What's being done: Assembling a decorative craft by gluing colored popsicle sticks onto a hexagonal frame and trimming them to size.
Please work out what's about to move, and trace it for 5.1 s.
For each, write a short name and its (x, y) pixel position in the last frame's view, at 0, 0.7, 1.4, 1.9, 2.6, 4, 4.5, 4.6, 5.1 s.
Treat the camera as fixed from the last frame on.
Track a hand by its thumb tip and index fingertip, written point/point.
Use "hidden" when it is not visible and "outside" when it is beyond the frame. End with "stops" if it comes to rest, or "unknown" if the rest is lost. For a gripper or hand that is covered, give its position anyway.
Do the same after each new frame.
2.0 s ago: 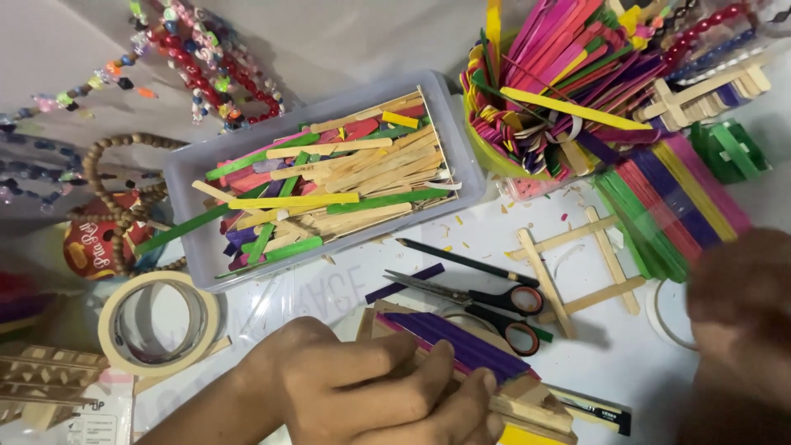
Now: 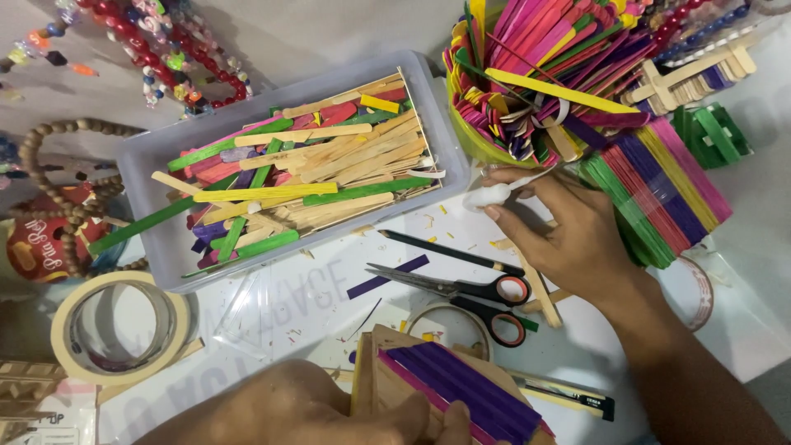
hexagonal popsicle stick frame: hidden (443, 377) (459, 344) (461, 349) (441, 359) (421, 352) (422, 362) (423, 362) (432, 343)
right hand: (490, 208)/(493, 177) (564, 217)/(561, 199) (498, 377)/(511, 369) (506, 370)/(512, 367) (517, 301)/(522, 274) (490, 298)/(489, 286) (480, 306)/(479, 298) (479, 303)/(480, 299) (511, 279)/(512, 236)

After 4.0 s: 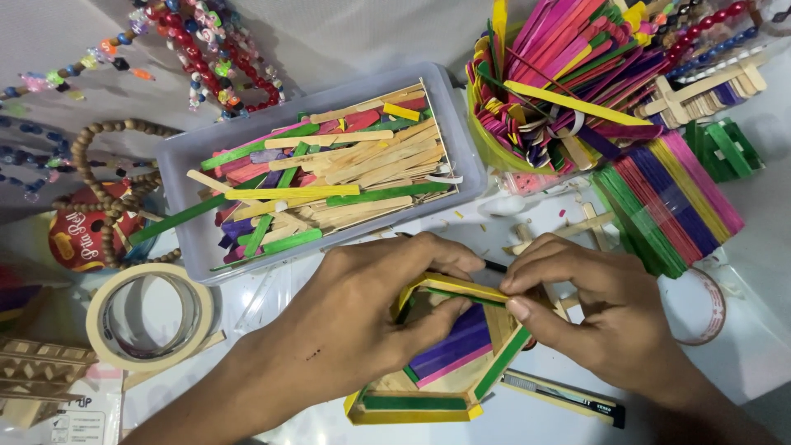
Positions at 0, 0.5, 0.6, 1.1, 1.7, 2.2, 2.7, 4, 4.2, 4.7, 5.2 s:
hexagonal popsicle stick frame: (442, 349) (444, 358) (444, 358) (453, 340) (413, 290) (341, 146) (386, 218) (473, 382) stops
left hand: (464, 305)/(472, 267) (467, 315)/(486, 273) (464, 314)/(483, 274) (424, 261)/(426, 253) (344, 247)/(361, 239) (245, 132)/(234, 127) (305, 226)/(344, 160) (463, 311)/(496, 272) (464, 311)/(492, 275) (457, 309)/(494, 266) (457, 309)/(489, 270)
right hand: (509, 300)/(508, 289) (499, 307)/(498, 300) (498, 304)/(499, 300) (529, 283)/(531, 241) (595, 261)/(564, 206) (447, 344)/(443, 328) (464, 341)/(469, 336) (517, 268)/(521, 268) (519, 266)/(525, 266) (520, 281)/(514, 266) (513, 284)/(507, 267)

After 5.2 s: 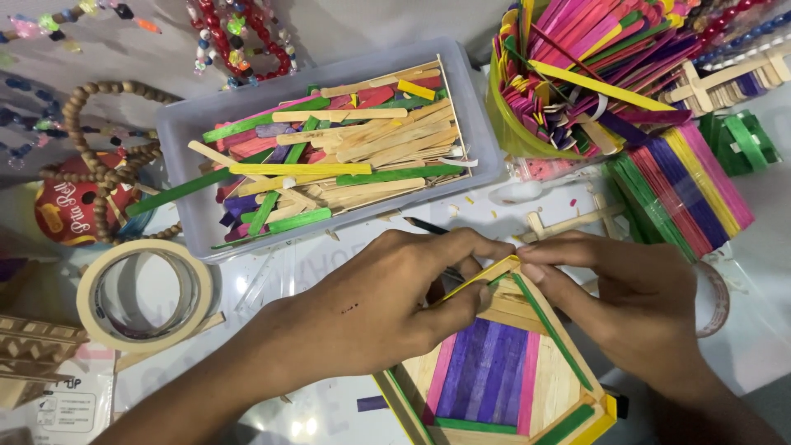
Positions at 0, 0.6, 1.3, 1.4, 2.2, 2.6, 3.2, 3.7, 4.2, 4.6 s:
hexagonal popsicle stick frame: (489, 367) (492, 367) (494, 368) (494, 368) (503, 365) (506, 370) (502, 371) (504, 366) (505, 365) (499, 367)
left hand: (479, 294)/(511, 256) (486, 293)/(517, 250) (481, 293)/(517, 249) (481, 294)/(518, 250) (491, 289)/(525, 243) (492, 293)/(509, 254) (487, 290)/(502, 261) (487, 287)/(509, 250) (487, 289)/(519, 245) (483, 296)/(507, 260)

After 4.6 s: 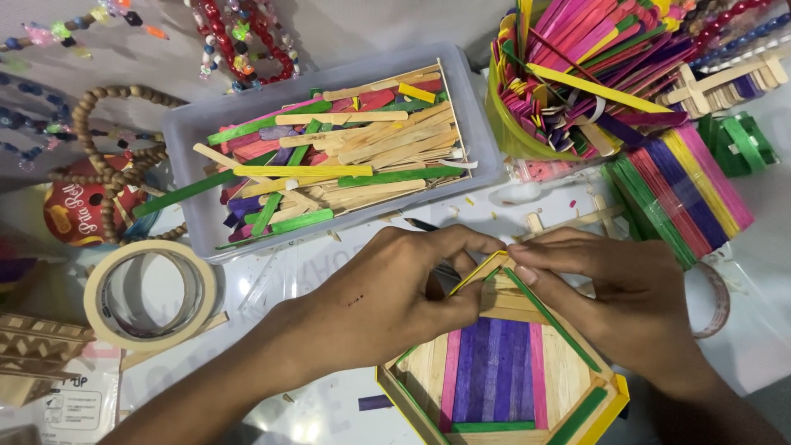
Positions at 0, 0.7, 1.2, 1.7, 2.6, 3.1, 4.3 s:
hexagonal popsicle stick frame: (498, 365) (487, 358) (469, 353) (462, 351) (460, 358) (462, 372) (470, 371)
white glue bottle with long nozzle: (519, 194) (519, 194) (519, 192) (545, 197) (742, 250) hidden (552, 277)
left hand: (482, 294)/(506, 260) (471, 282)/(490, 242) (464, 278)/(483, 238) (455, 275)/(477, 236) (426, 265)/(466, 228) (433, 270)/(471, 236) (462, 290)/(487, 267)
right hand: (521, 270)/(517, 250) (564, 242)/(561, 217) (515, 217)/(539, 169) (527, 206)/(561, 209) (703, 275)/(710, 281) (676, 287)/(711, 281) (495, 272)/(490, 258)

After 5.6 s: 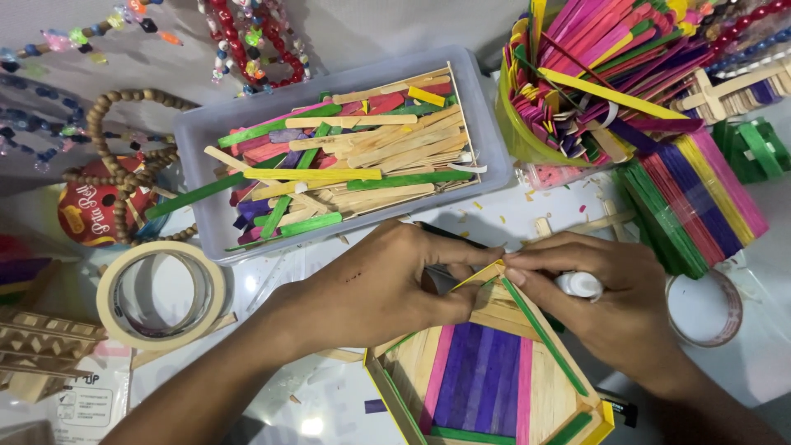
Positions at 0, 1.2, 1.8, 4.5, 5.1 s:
hexagonal popsicle stick frame: (482, 375) (482, 374) (488, 377) (457, 373) (454, 374)
white glue bottle with long nozzle: (578, 286) (586, 274) (594, 274) (720, 324) (711, 334)
left hand: (487, 296)/(520, 272) (486, 292)/(506, 300) (490, 297)/(514, 266) (461, 302)/(479, 263) (462, 307)/(477, 261)
right hand: (510, 274)/(509, 262) (517, 267)/(517, 257) (523, 268)/(518, 251) (728, 250)/(751, 280) (679, 297)/(718, 317)

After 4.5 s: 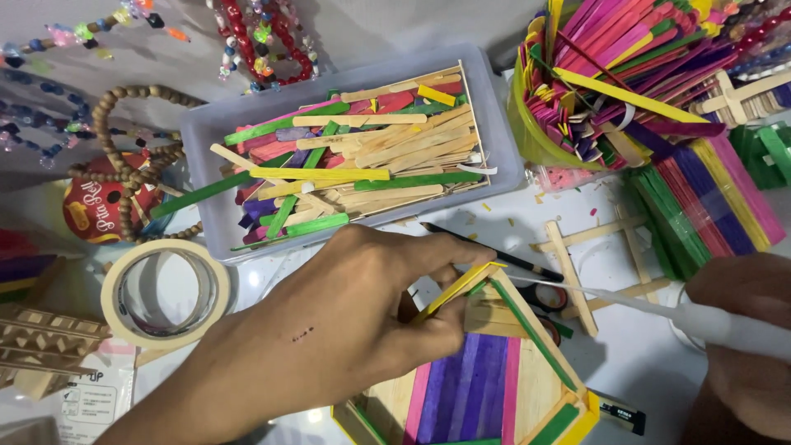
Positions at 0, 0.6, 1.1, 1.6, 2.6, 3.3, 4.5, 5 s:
hexagonal popsicle stick frame: (466, 381) (463, 381) (463, 379) (462, 379) (461, 378) (459, 378) (462, 394) (478, 407)
white glue bottle with long nozzle: (732, 331) (722, 342) (709, 349) (708, 348) (711, 350) (711, 349) (770, 291) (600, 290)
left hand: (472, 308)/(490, 268) (472, 313)/(487, 265) (475, 310)/(487, 257) (470, 307)/(487, 258) (471, 307)/(488, 257) (467, 307)/(488, 259) (469, 319)/(490, 278) (459, 352)/(518, 327)
right hand: (742, 256)/(765, 287) (690, 303)/(730, 324) (683, 301)/(736, 332) (675, 347)/(710, 366) (700, 287)/(766, 326) (711, 293)/(724, 330) (723, 284)/(712, 278) (562, 306)/(563, 292)

